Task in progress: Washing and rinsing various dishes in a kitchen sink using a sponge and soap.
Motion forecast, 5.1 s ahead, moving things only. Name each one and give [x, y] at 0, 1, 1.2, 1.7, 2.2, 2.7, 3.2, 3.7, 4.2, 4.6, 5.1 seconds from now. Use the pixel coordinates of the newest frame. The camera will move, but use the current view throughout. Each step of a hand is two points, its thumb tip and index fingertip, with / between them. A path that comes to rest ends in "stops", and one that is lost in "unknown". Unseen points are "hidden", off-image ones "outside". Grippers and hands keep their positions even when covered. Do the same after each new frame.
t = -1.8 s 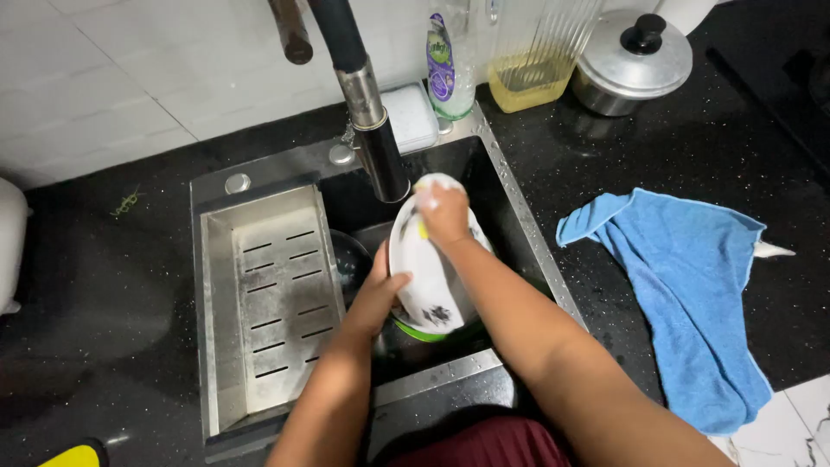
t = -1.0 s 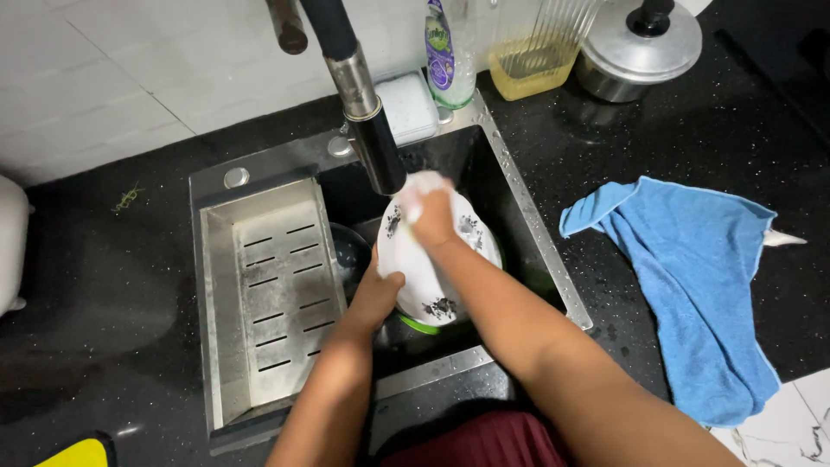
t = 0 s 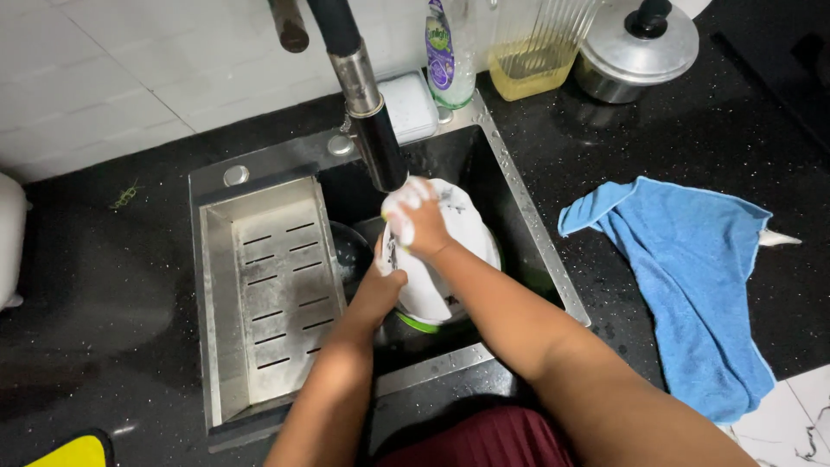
white plate with black floral pattern: [432, 253] [438, 256] [434, 254] [435, 253] [436, 253] [436, 252] [433, 246] [433, 252] [435, 257] [427, 253] [410, 240]
yellow soapy sponge: [399, 211] [407, 210] [431, 206] [408, 212] [398, 214] [396, 216] [388, 212] [390, 216] [391, 221] [428, 212] [421, 212]
left hand: [404, 277]/[398, 224] [408, 280]/[400, 228] [407, 277]/[399, 222] [402, 279]/[401, 226] [401, 278]/[398, 230] [403, 275]/[394, 225] [402, 274]/[388, 229] [401, 281]/[392, 228] [400, 279]/[393, 236] [397, 273]/[391, 232] [386, 261]/[368, 218]
right hand: [388, 213]/[389, 210] [398, 209]/[396, 210] [433, 175]/[428, 179] [407, 198]/[408, 195] [395, 206]/[399, 201] [419, 186]/[425, 187] [393, 189]/[397, 187] [396, 206]/[396, 206] [388, 220]/[390, 209] [429, 181]/[436, 175] [416, 200]/[424, 166]

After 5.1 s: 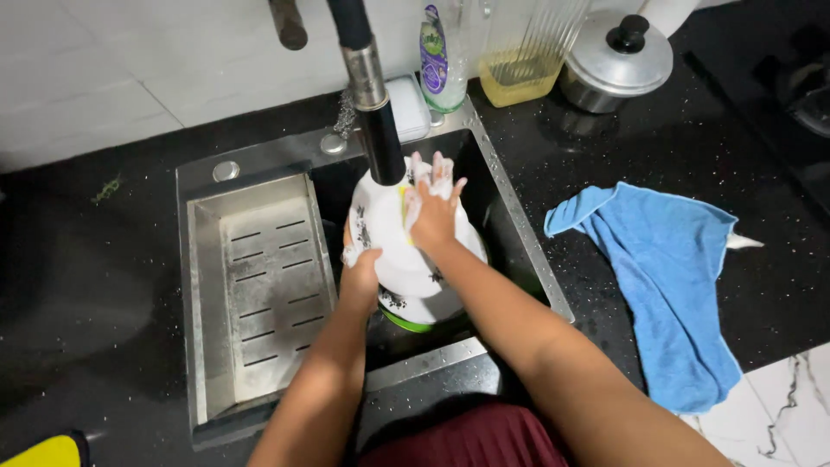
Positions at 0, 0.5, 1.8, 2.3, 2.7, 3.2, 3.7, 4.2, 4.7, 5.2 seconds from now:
white plate with black floral pattern: [402, 231] [392, 222] [398, 224] [401, 228] [424, 242] [399, 224] [390, 206] [406, 219] [401, 227] [432, 240]
yellow soapy sponge: [412, 204] [415, 221] [426, 187] [388, 263] [396, 200] [426, 213] [408, 248] [390, 254] [431, 197] [377, 200]
left hand: [378, 251]/[360, 209] [353, 231]/[345, 209] [354, 235]/[355, 215] [349, 237]/[352, 217] [372, 239]/[382, 217] [357, 233]/[360, 211] [345, 227]/[351, 213] [356, 234]/[359, 218] [355, 240]/[362, 223] [367, 240]/[391, 228]
right hand: [408, 192]/[417, 158] [417, 232]/[404, 193] [424, 198]/[424, 160] [396, 283]/[374, 237] [397, 222]/[391, 182] [422, 232]/[426, 188] [417, 259]/[402, 230] [401, 277]/[384, 239] [449, 217]/[432, 201] [394, 234]/[384, 211]

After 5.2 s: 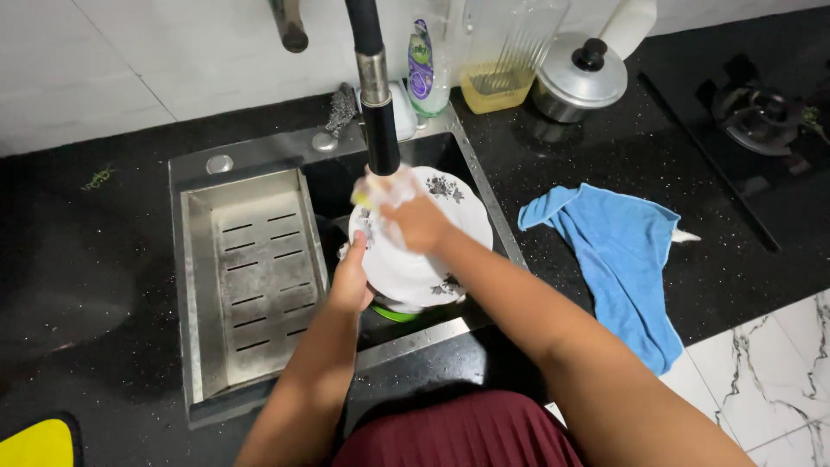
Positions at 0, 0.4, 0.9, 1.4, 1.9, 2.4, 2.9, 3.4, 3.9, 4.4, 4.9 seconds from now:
white plate with black floral pattern: [421, 236] [406, 226] [429, 240] [428, 238] [419, 233] [404, 230] [425, 216] [411, 223] [403, 226] [419, 241] [417, 244]
yellow soapy sponge: [371, 196] [394, 229] [383, 213] [393, 187] [419, 171] [389, 267] [506, 200] [407, 239] [396, 236] [387, 209] [393, 207]
left hand: [361, 234]/[383, 223] [356, 233]/[364, 216] [369, 232]/[388, 223] [370, 233]/[384, 222] [369, 234]/[377, 220] [354, 228]/[373, 218] [361, 222]/[367, 224] [355, 221]/[372, 220] [352, 222]/[370, 222] [384, 235]/[396, 238] [387, 236]/[397, 238]
right hand: [386, 229]/[377, 207] [391, 268]/[387, 227] [385, 254]/[378, 206] [386, 225]/[388, 176] [414, 203]/[412, 161] [404, 285]/[386, 260] [476, 193]/[466, 190] [385, 280]/[407, 224] [381, 290]/[388, 266] [398, 206]/[385, 189] [402, 223]/[387, 198]

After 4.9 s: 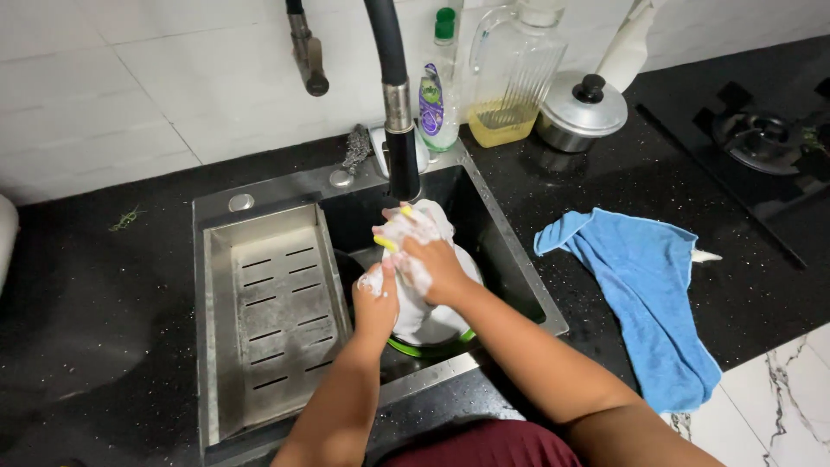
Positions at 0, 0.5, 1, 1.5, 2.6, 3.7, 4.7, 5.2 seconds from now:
white plate with black floral pattern: [418, 269] [419, 265] [427, 268] [430, 271] [427, 260] [407, 249] [410, 271] [410, 278]
yellow soapy sponge: [394, 233] [399, 231] [415, 244] [425, 258] [466, 234] [457, 250] [408, 157] [408, 157]
left hand: [389, 261]/[399, 264] [393, 263]/[398, 275] [404, 268]/[408, 274] [408, 270]/[410, 277] [378, 255]/[387, 257] [343, 259]/[367, 237] [364, 264]/[375, 269] [373, 265]/[386, 270]
right hand: [403, 249]/[389, 225] [404, 241]/[391, 223] [410, 240]/[402, 240] [404, 247]/[409, 243] [468, 207]/[457, 210] [455, 262]/[444, 234] [321, 59]/[312, 33] [321, 57]/[314, 60]

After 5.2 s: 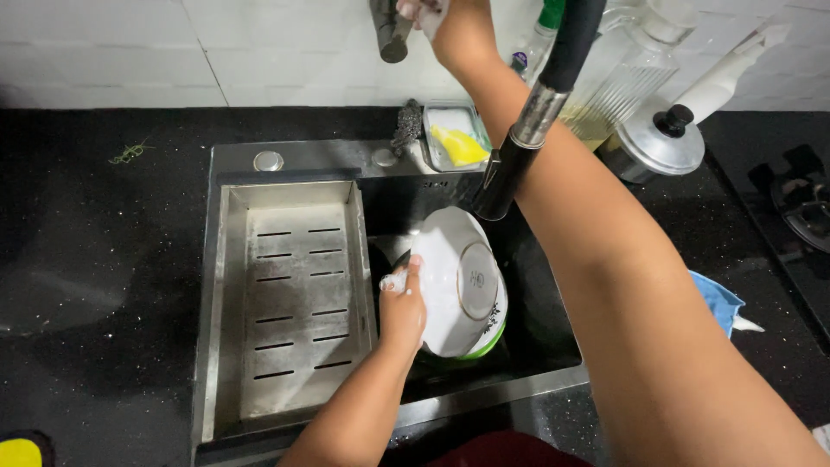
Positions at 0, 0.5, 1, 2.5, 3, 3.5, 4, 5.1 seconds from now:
white plate with black floral pattern: [453, 282] [450, 287] [450, 290] [450, 281] [456, 278] [453, 274] [459, 253] [466, 278]
left hand: [416, 259]/[424, 266] [419, 257]/[425, 262] [425, 254]/[429, 256] [424, 252]/[434, 263] [428, 255]/[429, 267] [420, 252]/[427, 261] [401, 244]/[416, 238] [511, 290]/[532, 263]
right hand: [417, 4]/[409, 5] [430, 152]/[422, 154] [443, 243]/[464, 242] [431, 243]/[436, 215] [449, 216]/[454, 209] [471, 210]/[463, 205] [517, 251]/[493, 243] [539, 266]/[519, 259]

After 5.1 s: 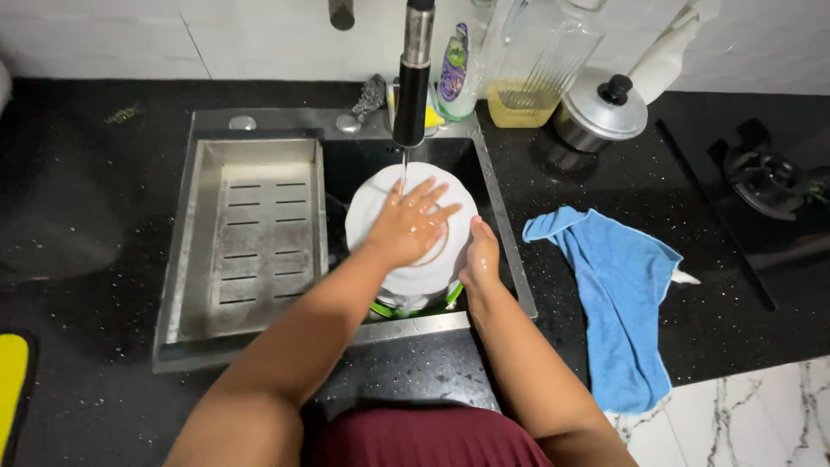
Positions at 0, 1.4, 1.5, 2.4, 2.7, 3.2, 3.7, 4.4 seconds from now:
white plate with black floral pattern: [411, 230] [413, 215] [414, 213] [440, 201] [438, 199] [403, 212] [392, 218] [409, 205]
left hand: [441, 231]/[458, 204] [471, 219]/[478, 190] [468, 212]/[476, 181] [432, 213]/[426, 177] [358, 191]/[365, 190] [348, 196]/[368, 196] [343, 196]/[364, 196] [347, 187]/[380, 207]
right hand: [478, 217]/[462, 214] [472, 212]/[458, 209] [470, 214]/[461, 217] [500, 216]/[491, 203] [501, 217]/[488, 202] [425, 213]/[449, 185] [387, 145]/[400, 153] [452, 199]/[456, 205]

